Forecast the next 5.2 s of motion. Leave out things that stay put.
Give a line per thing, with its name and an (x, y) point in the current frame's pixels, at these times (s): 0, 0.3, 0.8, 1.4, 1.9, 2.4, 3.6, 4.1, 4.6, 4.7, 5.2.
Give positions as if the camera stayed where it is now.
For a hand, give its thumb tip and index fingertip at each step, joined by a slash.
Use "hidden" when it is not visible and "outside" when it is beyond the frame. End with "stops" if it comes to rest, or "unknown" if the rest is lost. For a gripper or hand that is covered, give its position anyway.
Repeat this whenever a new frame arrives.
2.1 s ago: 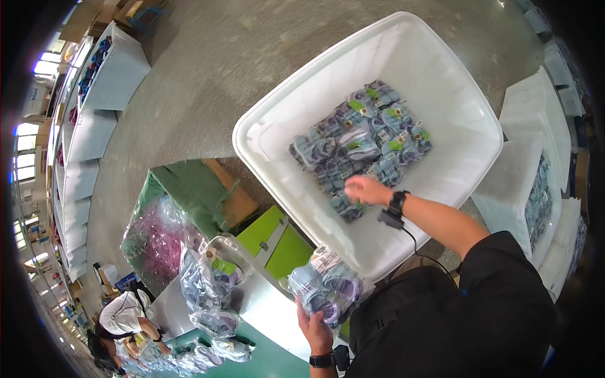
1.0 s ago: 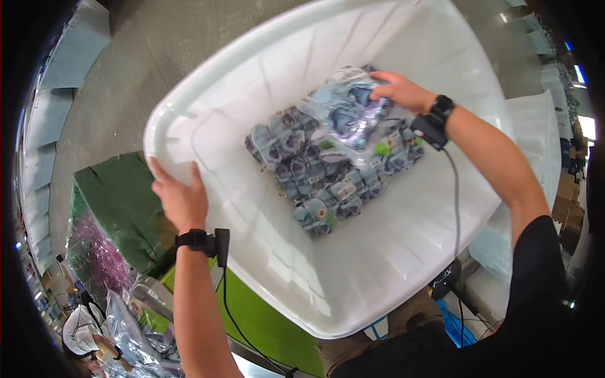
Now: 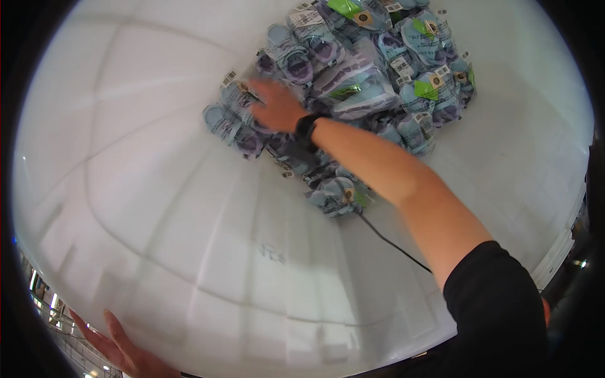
bagged pair of blue and purple shoes: (302, 47) (294, 51) (289, 71) stops
bagged pair of blue and purple shoes: (354, 87) (354, 87) (350, 80) (359, 49) (344, 35) stops
left hand: (101, 316)/(77, 306) (102, 320)/(78, 311) (101, 315)/(75, 304) (99, 314)/(71, 304) (96, 313)/(72, 303) (94, 312)/(72, 301) (90, 289)/(70, 285) outside (277, 377)/(271, 368) outside/(278, 375) outside/(313, 376)
right hand: (253, 106)/(252, 83) (307, 54)/(318, 27) (357, 86)/(374, 64) (380, 70)/(377, 44) (386, 123)/(388, 113) (374, 161)/(374, 144) (415, 116)/(403, 93) (421, 367)/(402, 357) outside/(254, 374) outside outside

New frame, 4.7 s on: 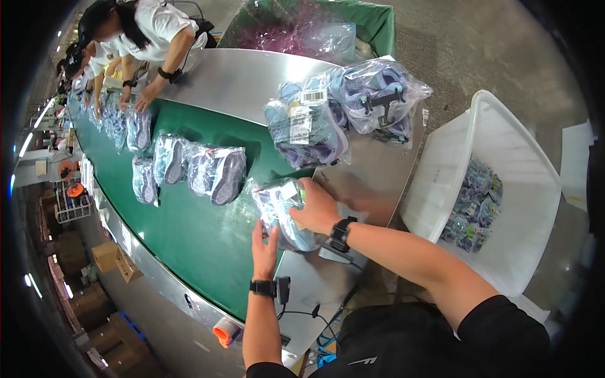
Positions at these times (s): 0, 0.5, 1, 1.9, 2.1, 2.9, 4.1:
bagged pair of blue and purple shoes: (286, 214) (321, 258) (321, 251) (324, 260) (317, 256) (343, 234) (419, 246)
bagged pair of blue and purple shoes: (306, 131) (306, 131) (306, 131) (288, 100) (284, 101) (272, 100) (272, 100)
left hand: (274, 230)/(264, 220) (289, 267)/(307, 256) (299, 274)/(304, 260) (303, 283)/(301, 268) (285, 275)/(300, 263) (312, 253)/(337, 241) (464, 250)/(463, 258)
right hand: (293, 210)/(303, 185) (362, 268)/(357, 270) (348, 210)/(362, 177) (315, 106)/(330, 124) (321, 119)/(337, 122) (393, 206)/(362, 210) (469, 277)/(485, 249)

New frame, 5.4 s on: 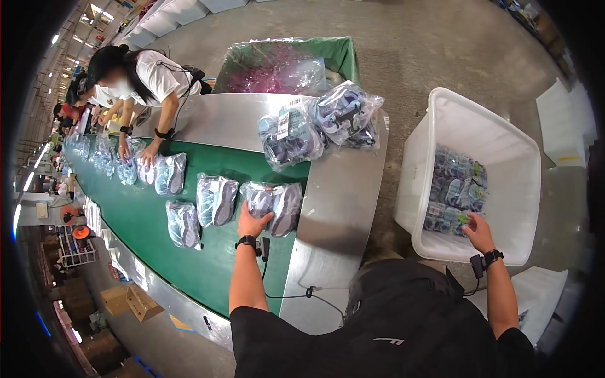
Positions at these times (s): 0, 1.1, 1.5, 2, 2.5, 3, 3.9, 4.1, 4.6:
bagged pair of blue and purple shoes: (271, 206) (328, 234) (362, 236) (434, 236) (464, 202) (463, 187) hidden hidden hidden
bagged pair of blue and purple shoes: (216, 198) (216, 198) (216, 198) (216, 198) (216, 198) (216, 198) (260, 214) (296, 244) (337, 234)
left hand: (269, 215)/(247, 205) (323, 249)/(299, 231) (345, 247)/(341, 228) (428, 232)/(424, 230) (398, 246)/(393, 242) (334, 258)/(329, 253) (262, 229)/(247, 226) (287, 257)/(269, 247) (318, 252)/(309, 238)
right hand: (465, 229)/(469, 215) (400, 234)/(399, 217) (421, 242)/(419, 223) (440, 258)/(442, 234) (469, 219)/(474, 202) (452, 233)/(457, 222) (434, 233)/(437, 219) (431, 232)/(434, 219) (388, 231)/(384, 219)

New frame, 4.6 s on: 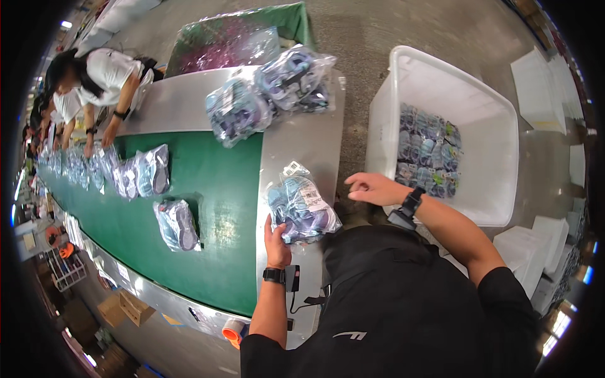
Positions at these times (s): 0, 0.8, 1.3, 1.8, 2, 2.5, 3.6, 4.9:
bagged pair of blue and purple shoes: (301, 205) (442, 169) (445, 148) hidden hidden hidden hidden hidden
bagged pair of blue and purple shoes: (177, 225) (177, 225) (177, 225) (177, 225) (191, 226) (227, 203) (286, 194) (369, 199)
left hand: (283, 226)/(274, 212) (344, 229)/(336, 221) (298, 243)/(292, 236) (202, 229)/(185, 229) (191, 234)/(177, 239) (231, 213)/(219, 222) (275, 221)/(253, 223) (418, 193)/(403, 165)
right hand: (353, 196)/(349, 184) (449, 177)/(456, 161) (435, 165)/(445, 155) (433, 189)/(436, 178) (430, 176)/(431, 165) (393, 150)/(390, 140) (391, 144)/(387, 135) (448, 161)/(435, 171)

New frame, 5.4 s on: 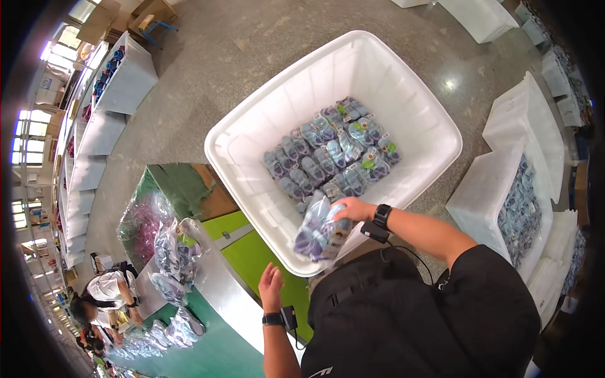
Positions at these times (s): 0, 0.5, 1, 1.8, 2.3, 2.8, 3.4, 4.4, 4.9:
bagged pair of blue and purple shoes: (321, 228) (346, 108) stops
bagged pair of blue shoes with green tag: (187, 326) (187, 326) (187, 326) (203, 307) (234, 319) (228, 315) (269, 279) (317, 264) (340, 230)
left hand: (277, 273)/(271, 264) (280, 310)/(276, 305) (257, 317)/(254, 311) (202, 317)/(200, 324) (238, 335)/(232, 334) (232, 327)/(222, 325) (260, 303)/(239, 288) (302, 278)/(292, 252) (288, 265)/(289, 259)
right hand: (333, 217)/(328, 207) (376, 128)/(386, 124) (377, 185)/(378, 186) (348, 213)/(349, 204) (321, 226)/(323, 217) (281, 250)/(281, 241) (293, 250)/(289, 238) (309, 220)/(312, 225) (340, 206)/(340, 208)

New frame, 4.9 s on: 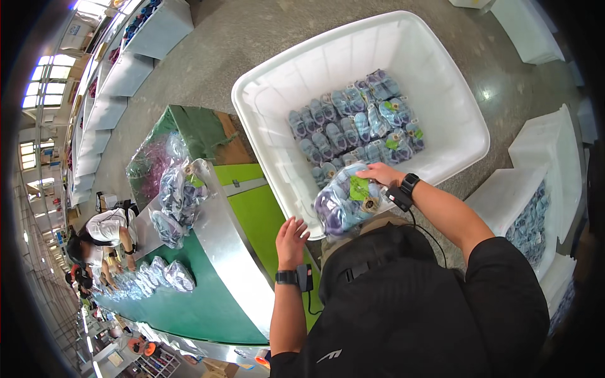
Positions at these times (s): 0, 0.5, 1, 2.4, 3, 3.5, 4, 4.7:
bagged pair of blue shoes with green tag: (352, 199) (367, 159) (294, 126) stops
bagged pair of blue and purple shoes: (180, 276) (180, 276) (180, 276) (205, 258) (244, 274) (237, 258) (272, 254) (328, 222)
left hand: (292, 224)/(294, 219) (298, 300)/(299, 300) (296, 305)/(295, 303) (202, 270)/(198, 276) (243, 294)/(233, 293) (227, 273)/(216, 270) (240, 260)/(254, 248) (283, 249)/(292, 239)
right hand: (357, 174)/(356, 177) (375, 157)/(380, 160) (326, 136)/(331, 143) (362, 163)/(364, 158) (333, 179)/(333, 175) (320, 189)/(324, 183) (307, 192)/(308, 188) (345, 194)/(344, 199)

